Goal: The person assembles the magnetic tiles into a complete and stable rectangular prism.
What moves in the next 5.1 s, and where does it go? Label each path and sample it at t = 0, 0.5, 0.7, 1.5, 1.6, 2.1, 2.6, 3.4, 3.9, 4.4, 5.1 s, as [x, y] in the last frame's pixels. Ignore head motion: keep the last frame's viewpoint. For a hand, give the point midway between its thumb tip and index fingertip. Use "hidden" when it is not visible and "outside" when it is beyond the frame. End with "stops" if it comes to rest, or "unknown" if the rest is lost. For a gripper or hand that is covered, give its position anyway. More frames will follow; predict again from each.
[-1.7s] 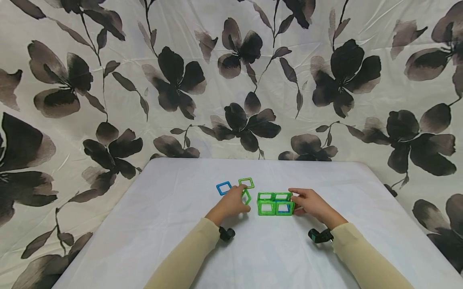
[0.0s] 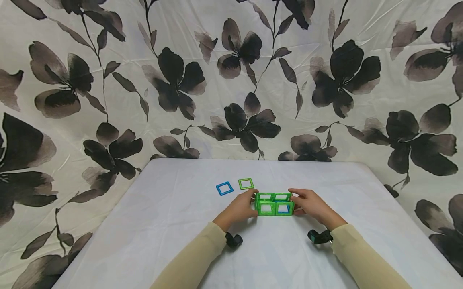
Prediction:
blue square magnetic tile: [225, 189] [225, 189] [225, 189] [225, 189] [225, 189] [225, 189] [225, 189] [227, 188] [228, 188] [230, 188] [238, 183]
left hand: [251, 201] [251, 201] [252, 200] [250, 199] [248, 198] [235, 190] [230, 188] [223, 188] [221, 188] [223, 189] [232, 185]

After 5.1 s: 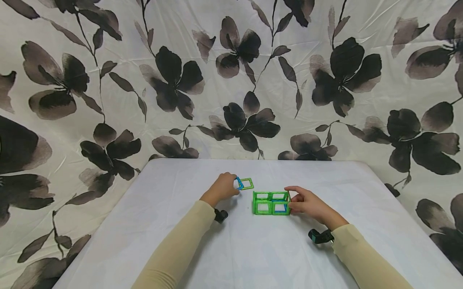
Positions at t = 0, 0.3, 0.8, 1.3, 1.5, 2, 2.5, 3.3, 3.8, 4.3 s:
blue square magnetic tile: [237, 184] [243, 182] [249, 182] [259, 186] [263, 188] [270, 194] [274, 197] [280, 197] stops
left hand: [231, 185] [236, 182] [243, 182] [252, 186] [256, 188] [264, 193] [269, 197] [276, 198] stops

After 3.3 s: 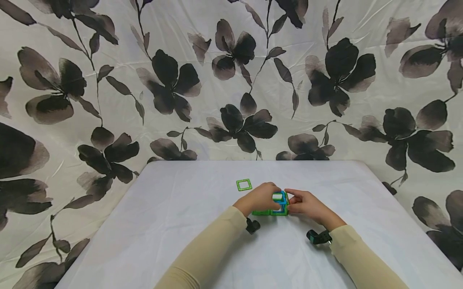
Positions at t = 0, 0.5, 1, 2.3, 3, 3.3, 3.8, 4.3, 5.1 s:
left hand: [274, 198] [275, 198] [275, 197] [255, 181] [242, 181] [241, 184] [240, 187] [240, 189] [240, 185]

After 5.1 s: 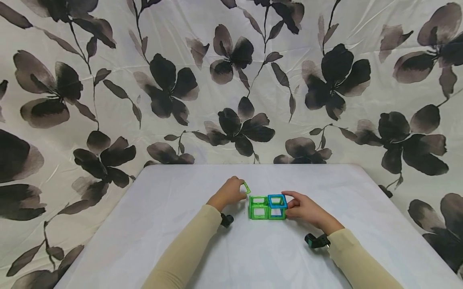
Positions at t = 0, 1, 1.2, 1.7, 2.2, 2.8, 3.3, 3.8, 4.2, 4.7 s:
green square magnetic tile: [245, 188] [250, 193] [252, 195] [256, 199] stops
left hand: [238, 188] [247, 193] [248, 196] [253, 200] [255, 201] stops

